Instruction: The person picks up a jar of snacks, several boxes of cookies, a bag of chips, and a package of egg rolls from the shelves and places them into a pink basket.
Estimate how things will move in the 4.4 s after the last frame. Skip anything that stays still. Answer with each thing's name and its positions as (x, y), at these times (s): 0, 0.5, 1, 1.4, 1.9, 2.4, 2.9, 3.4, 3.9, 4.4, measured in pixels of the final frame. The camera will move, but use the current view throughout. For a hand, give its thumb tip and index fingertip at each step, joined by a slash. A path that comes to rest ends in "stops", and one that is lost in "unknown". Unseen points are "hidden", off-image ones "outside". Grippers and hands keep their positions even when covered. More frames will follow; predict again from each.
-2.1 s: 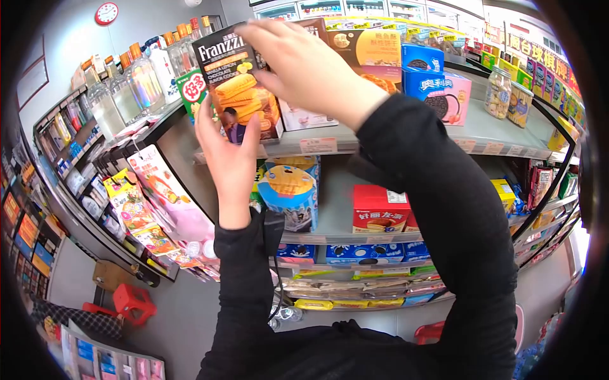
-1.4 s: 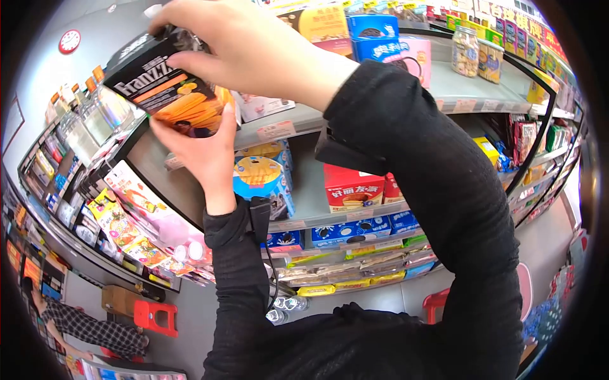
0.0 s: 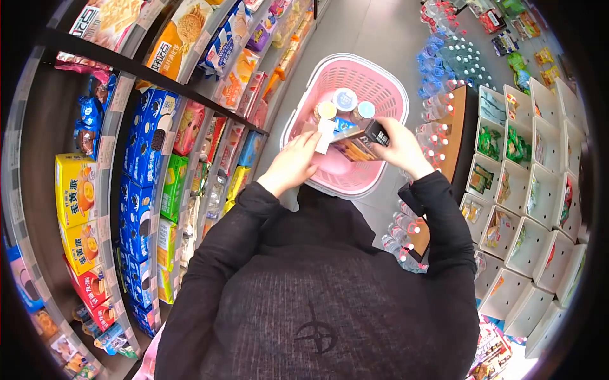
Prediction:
black Franzzi cookie box: (360, 142) (336, 147) hidden hidden hidden hidden hidden hidden hidden (340, 147)
small green biscuit box: (88, 377) (88, 377) (88, 377) (88, 377) (88, 377) (87, 377) (87, 375) hidden (91, 366) (223, 248)
left hand: (315, 164)/(320, 132) (285, 178)/(283, 159) (254, 199)/(249, 184) (178, 262)/(169, 250) (115, 360)/(103, 360) (96, 373)/outside (89, 368)/outside unknown
right hand: (377, 144)/(378, 120) (343, 154)/(341, 145) (332, 155)/(335, 138) (316, 117)/(314, 108) (128, 333)/(117, 332) unknown

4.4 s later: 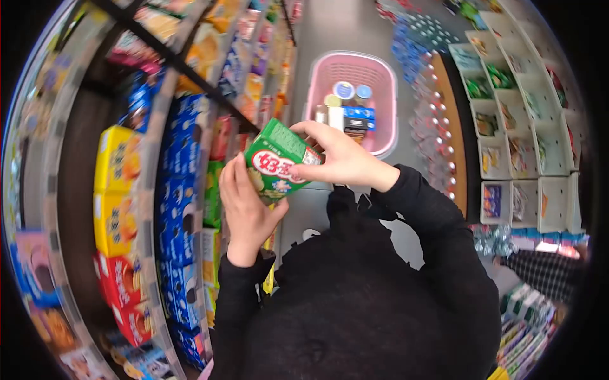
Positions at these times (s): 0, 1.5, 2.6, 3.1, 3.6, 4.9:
small green biscuit box: (280, 160) (349, 138) hidden hidden hidden hidden
left hand: (278, 196)/(241, 155) (321, 150)/(310, 134) (228, 274)/(214, 264) outside outside outside
right hand: (295, 173)/(290, 133) (360, 134)/(356, 131) (272, 203)/(260, 195) (197, 370)/(182, 373) outside outside

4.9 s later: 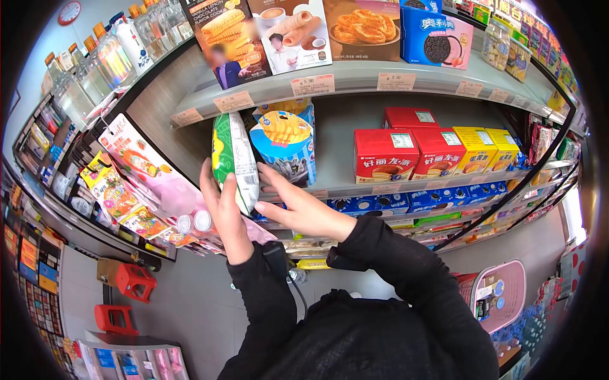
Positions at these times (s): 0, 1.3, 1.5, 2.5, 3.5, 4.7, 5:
green and yellow snack bag: (234, 160) (470, 228) (486, 260) (504, 303) (494, 297) stops
blue snack pouch with yellow top: (284, 147) (284, 147) (284, 147) (284, 147) (284, 147) (281, 145) (287, 161)
left hand: (229, 175)/(209, 160) (455, 261)/(460, 235) (475, 274)/(482, 255) (513, 279)/(509, 280) (497, 270)/(496, 268) (295, 174)/(264, 141) (315, 188)/(273, 159)
right hand: (258, 209)/(260, 162) (466, 273)/(474, 247) (481, 286)/(488, 271) (504, 315)/(503, 313) (499, 309)/(500, 305) (305, 175)/(316, 149) (334, 204)/(345, 163)

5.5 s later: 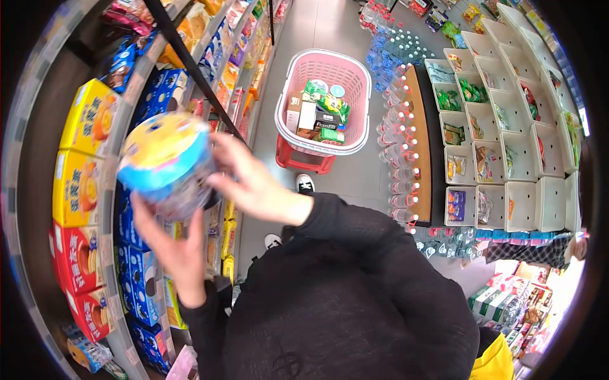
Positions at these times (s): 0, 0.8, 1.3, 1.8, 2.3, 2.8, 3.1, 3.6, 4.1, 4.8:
blue snack pouch with yellow top: (169, 163) (325, 71) (318, 70) stops
red choco pie box: (91, 313) (91, 313) (91, 313) (91, 313) (91, 313) (91, 313) (88, 314) (113, 341) (258, 139) (316, 107)
left hand: (195, 210)/(135, 193) (321, 83)/(307, 69) (314, 76)/(308, 65) (296, 96)/(295, 88) (184, 238)/(174, 226) (101, 344)/(85, 348) (96, 328)/(78, 319) (133, 366)/(96, 362) (251, 167)/(229, 134) (303, 115)/(297, 97)
right hand: (212, 182)/(212, 133) (332, 77)/(342, 69) (324, 78)/(332, 70) (333, 95)/(335, 85) (235, 123)/(228, 104) (109, 304)/(85, 308) (115, 313)/(90, 310) (149, 328)/(97, 292) (284, 153)/(267, 115) (328, 122)/(323, 104)

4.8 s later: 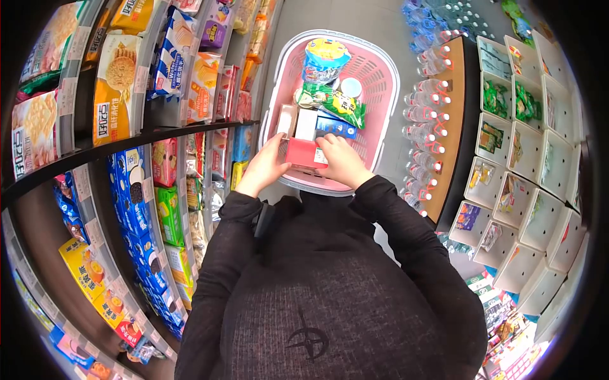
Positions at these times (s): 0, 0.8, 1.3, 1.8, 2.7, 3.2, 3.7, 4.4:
red choco pie box: (306, 153) (295, 155) (289, 157) hidden hidden (302, 161) stops
yellow egg pie box: (107, 305) (107, 305) (107, 305) (101, 304) (115, 332) (224, 216) (343, 120) (342, 118)
left hand: (289, 164)/(282, 132) (266, 197)/(261, 180) (206, 240)/(199, 221) (116, 334)/(99, 335) (129, 351)/(101, 357) (214, 249)/(192, 217) (324, 132)/(337, 107) (314, 140)/(314, 123)
right hand: (321, 171)/(319, 142) (309, 171)/(311, 147) (298, 171)/(290, 148) (113, 314)/(96, 321) (121, 346)/(93, 355) (239, 251)/(223, 215) (353, 139)/(356, 109) (352, 135)/(355, 106)

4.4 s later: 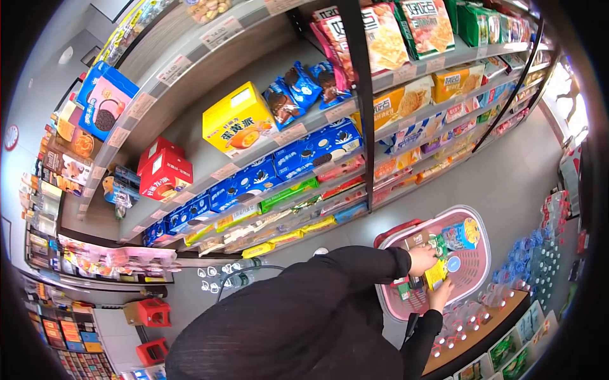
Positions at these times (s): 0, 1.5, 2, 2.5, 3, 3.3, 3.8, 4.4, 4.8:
small blue cookie packet: (282, 103) (327, 157) (418, 274) (419, 270) (408, 263) hidden hidden hidden hidden
left hand: (419, 270)/(430, 262) (285, 173)/(307, 165) (411, 262)/(415, 255) (419, 265)/(420, 259) (367, 254)/(370, 248) (255, 244)/(262, 232) (157, 248)/(154, 238) (161, 240)/(151, 226) (155, 245)/(147, 232)
right hand: (429, 289)/(449, 276) (362, 168)/(363, 160) (428, 294)/(429, 291) (420, 288)/(420, 282) (407, 281)/(413, 272) (314, 272)/(319, 260) (170, 247)/(163, 235) (167, 234)/(159, 222) (158, 245)/(147, 232)

